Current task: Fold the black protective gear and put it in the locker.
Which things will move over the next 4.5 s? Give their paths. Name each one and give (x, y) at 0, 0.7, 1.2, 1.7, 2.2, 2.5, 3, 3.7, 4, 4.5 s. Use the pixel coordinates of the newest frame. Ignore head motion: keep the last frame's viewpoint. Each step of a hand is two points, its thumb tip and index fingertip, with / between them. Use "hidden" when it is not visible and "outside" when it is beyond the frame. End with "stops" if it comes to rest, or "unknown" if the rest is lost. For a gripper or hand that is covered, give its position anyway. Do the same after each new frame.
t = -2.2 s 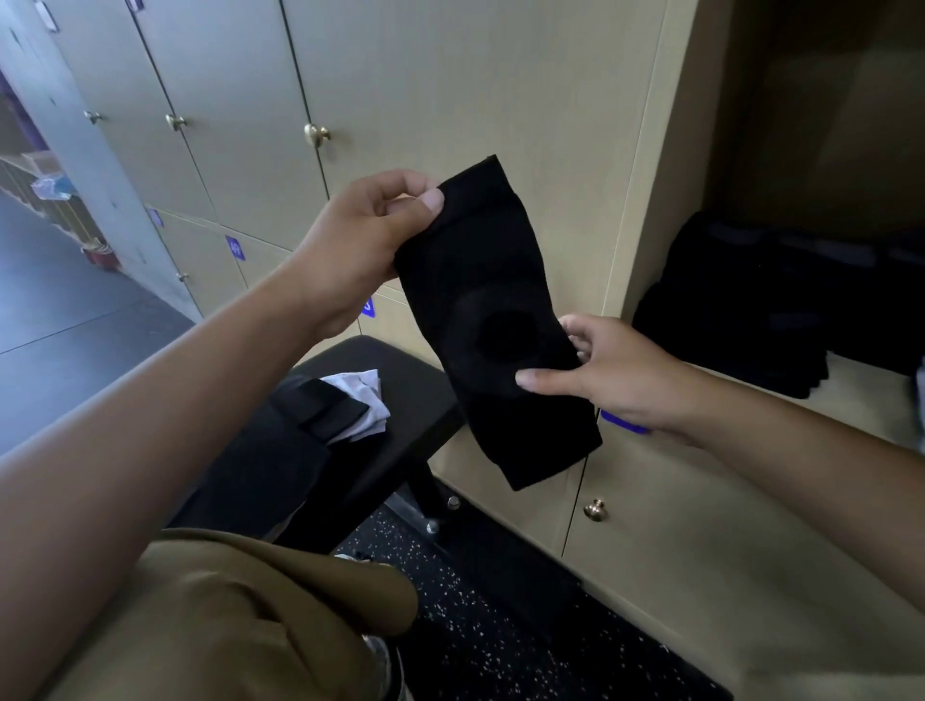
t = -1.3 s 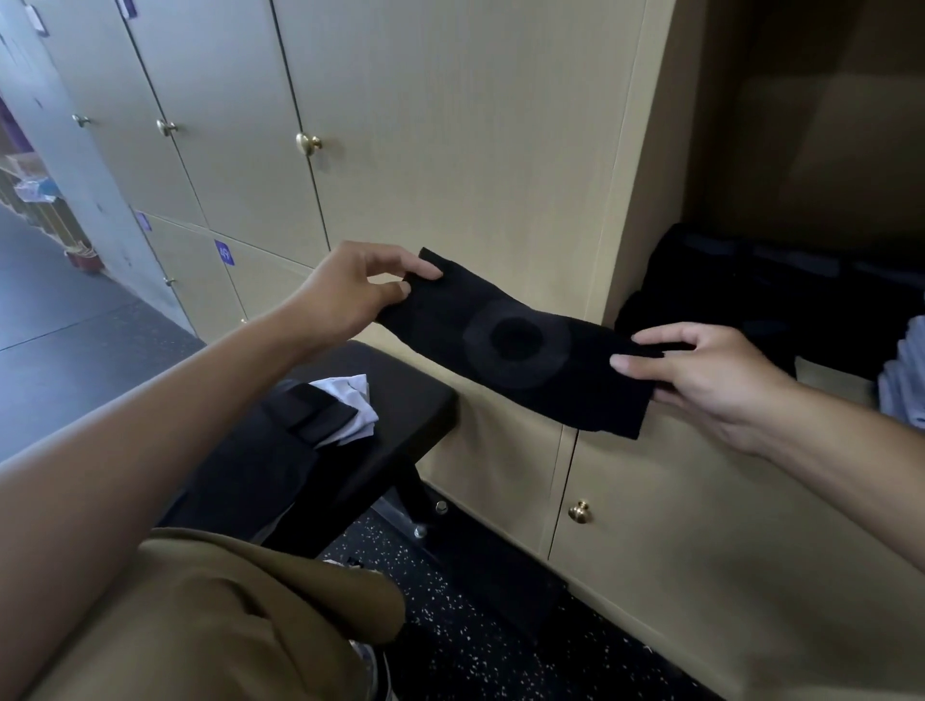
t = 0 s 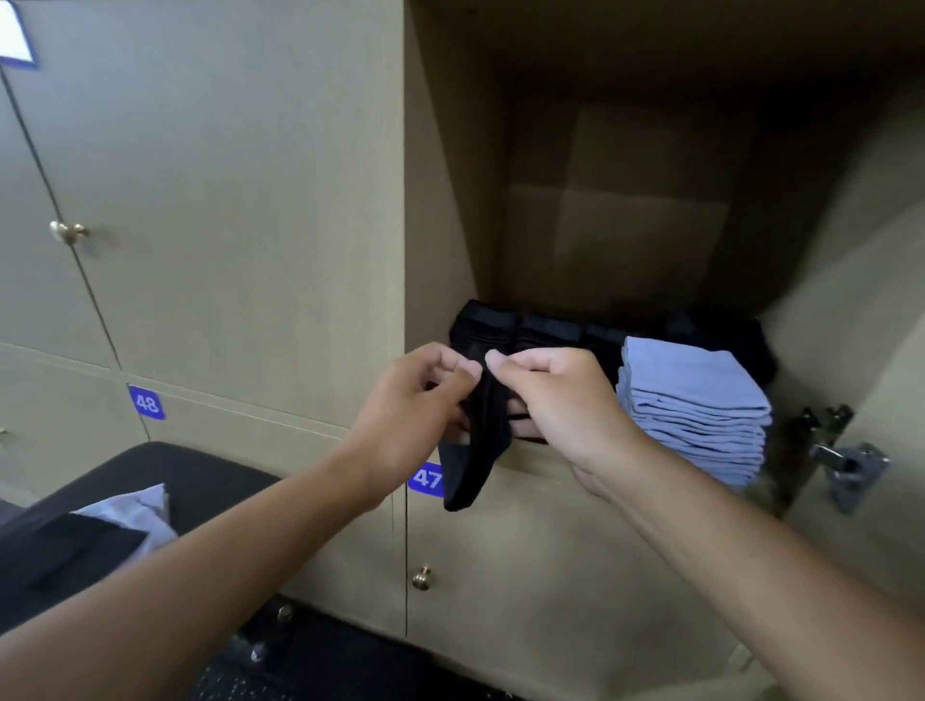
black knee sleeve: (476, 431) (517, 425) (541, 382) (603, 286) (673, 290) (685, 267) (711, 290) (708, 321) stops
left hand: (470, 366)/(472, 387) (499, 357)/(486, 341) (544, 331)/(542, 334) (576, 236)/(543, 229) (636, 282)/(647, 252) (653, 270)/(656, 243) (680, 285)/(684, 270) (692, 323)/(682, 309) (683, 319)/(680, 312) (649, 308)/(650, 300)
right hand: (488, 353)/(478, 383) (542, 369)/(529, 346) (573, 327)/(577, 308) (664, 307)/(693, 295) (742, 293)/(749, 283) (737, 295)/(731, 279) (771, 297)/(764, 284) (772, 311)/(781, 316) (767, 309)/(765, 335) (723, 318)/(737, 322)

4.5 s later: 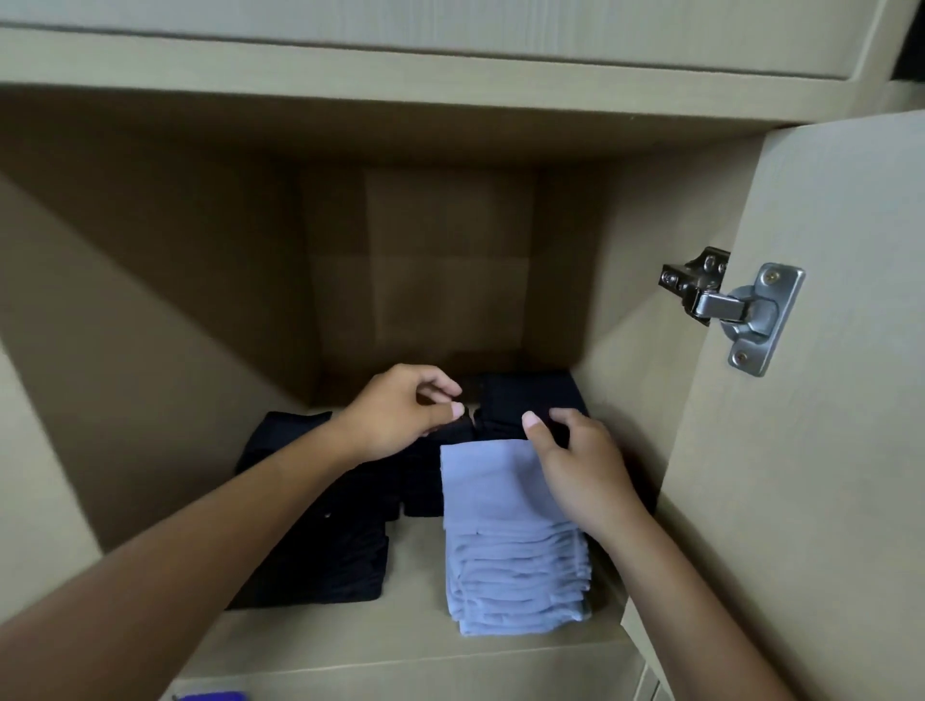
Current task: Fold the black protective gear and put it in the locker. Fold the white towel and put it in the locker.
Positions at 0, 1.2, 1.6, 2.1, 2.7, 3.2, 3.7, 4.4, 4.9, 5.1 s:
left hand: (460, 407)/(462, 395) outside outside outside outside outside outside outside outside outside
right hand: (530, 409)/(548, 400) outside outside outside outside outside outside outside outside (191, 681)/(228, 691)

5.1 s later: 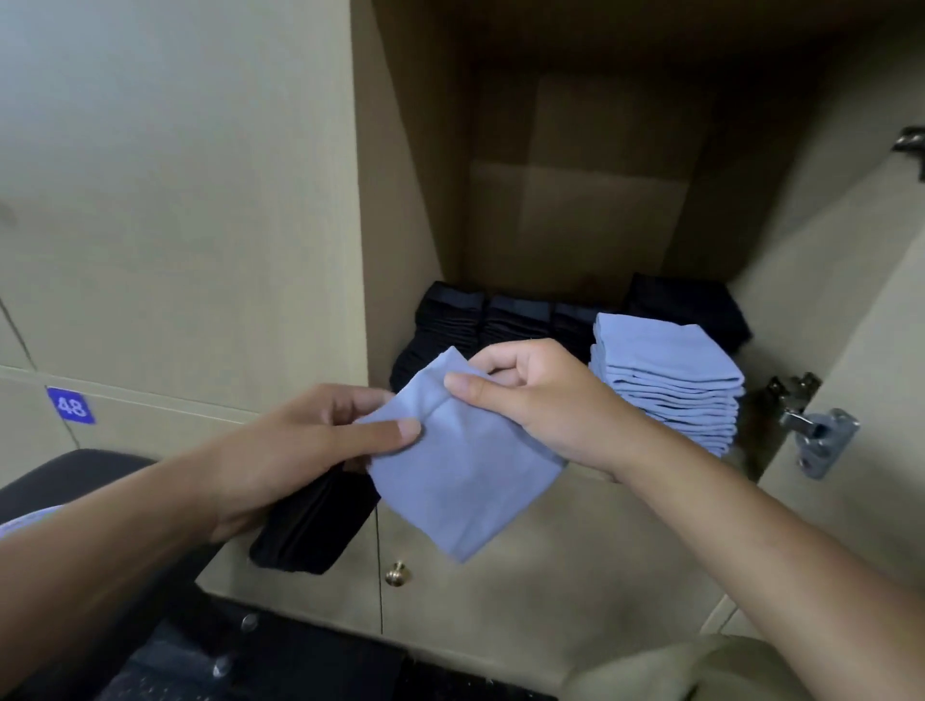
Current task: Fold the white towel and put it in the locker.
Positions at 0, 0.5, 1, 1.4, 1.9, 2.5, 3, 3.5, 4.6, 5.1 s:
small white towel: (457, 455) (507, 406) (604, 313) (675, 296) (663, 326) (671, 329) stops
small black wrist brace: (315, 517) (395, 440) (487, 402) (567, 391) (570, 390) (561, 368) (472, 391) (467, 393) (398, 403) (473, 286)
left hand: (419, 430)/(427, 439) (494, 368)/(487, 352) (547, 317)/(514, 306) (625, 305)/(617, 292) (625, 320)/(631, 310) (601, 265)/(612, 300) (452, 295)/(492, 317) (439, 364)/(442, 399) (396, 347)/(392, 369) (356, 391)/(343, 399)
right hand: (447, 376)/(457, 403) (503, 376)/(515, 334) (666, 295)/(623, 285) (716, 295)/(704, 261) (697, 327)/(691, 304) (688, 296)/(673, 287) (481, 406)/(488, 397) (507, 366)/(496, 367) (433, 402)/(427, 405) (491, 299)/(466, 275)

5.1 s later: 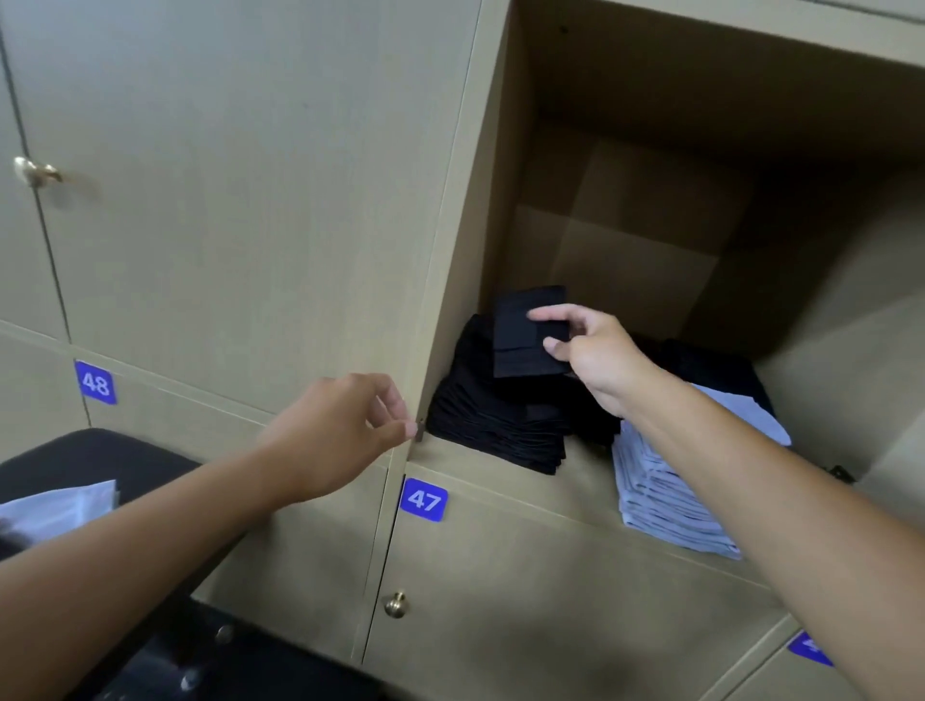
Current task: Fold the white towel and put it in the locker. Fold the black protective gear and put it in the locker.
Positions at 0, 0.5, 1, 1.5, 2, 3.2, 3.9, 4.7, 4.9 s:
small black wrist brace: (529, 332) (500, 317) (489, 328) stops
left hand: (413, 421)/(400, 426) (402, 425)/(385, 435) (377, 429)/(363, 438) (324, 430)/(309, 438) (248, 460)/(238, 461) outside outside/(1, 517) outside outside
right hand: (542, 347)/(525, 321) (519, 323)/(507, 302) (494, 328)/(501, 319) (501, 341)/(502, 331) (466, 439)/(463, 432) (243, 536)/(245, 524) (232, 549)/(232, 535) (79, 562)/(104, 516) outside/(41, 528)

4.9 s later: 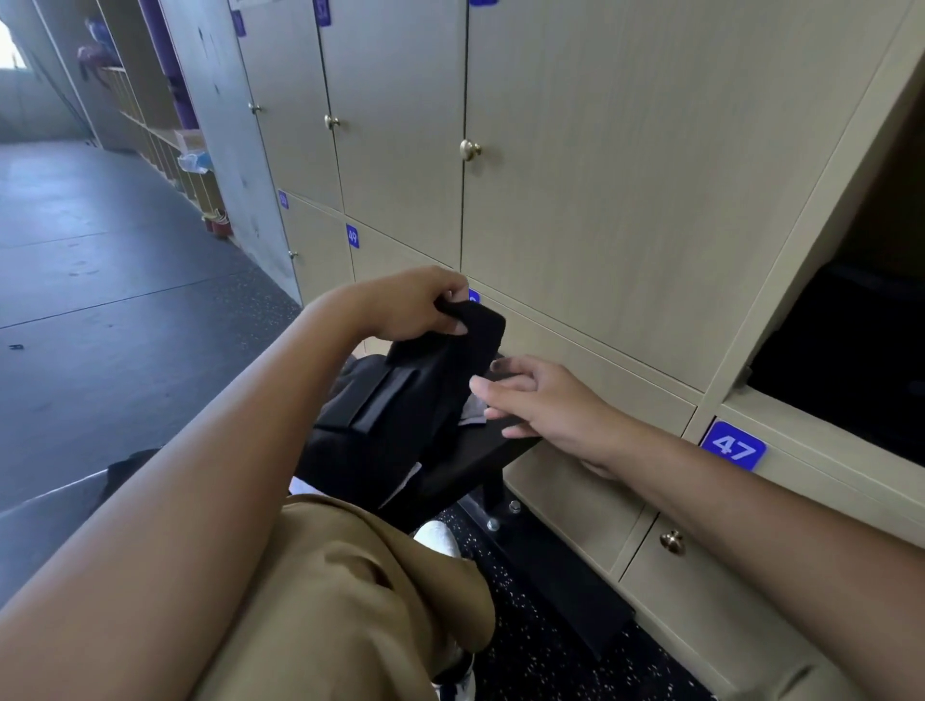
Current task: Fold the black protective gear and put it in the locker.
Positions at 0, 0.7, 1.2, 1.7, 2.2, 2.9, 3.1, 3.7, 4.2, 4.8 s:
black knee sleeve: (438, 373) (497, 378) (561, 385) (593, 418) (604, 416) (646, 394) (665, 393) (752, 428) (818, 451) outside
left hand: (454, 328)/(442, 314) (473, 407)/(454, 397) (511, 351)/(495, 360) (570, 328)/(585, 368) (560, 320)/(571, 331) (536, 327)/(537, 335) (537, 325)/(551, 336) (618, 339)/(573, 336) (785, 371)/(732, 372) (898, 329)/(867, 372)
right hand: (469, 380)/(479, 369) (506, 335)/(518, 344) (564, 339)/(571, 340) (607, 383)/(582, 348) (622, 493)/(605, 426) (749, 416)/(728, 381) (782, 410)/(753, 384) (810, 399)/(840, 433) (803, 385)/(819, 415) (921, 358)/outside

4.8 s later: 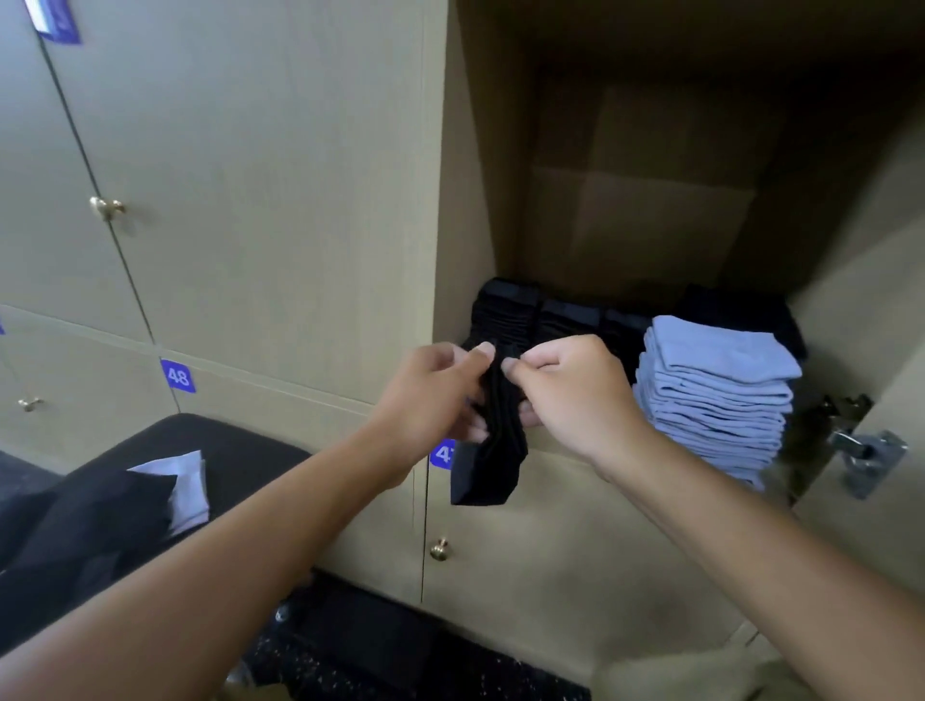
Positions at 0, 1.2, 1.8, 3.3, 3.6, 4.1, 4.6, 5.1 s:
black knee sleeve: (491, 431) (573, 344) (643, 277) (736, 294) stops
left hand: (486, 344)/(478, 382) (535, 338)/(549, 303) (624, 293)/(611, 229) (717, 306)/(697, 270) (724, 306)/(696, 275) (674, 291)/(669, 283) (557, 331)/(546, 350) (334, 484)/(329, 495)
right hand: (508, 361)/(527, 398) (611, 334)/(625, 319) (688, 278)/(701, 263) (817, 278)/(778, 301) (809, 286)/(781, 312) (751, 310)/(761, 321) (672, 317)/(669, 321) (464, 473)/(458, 467)

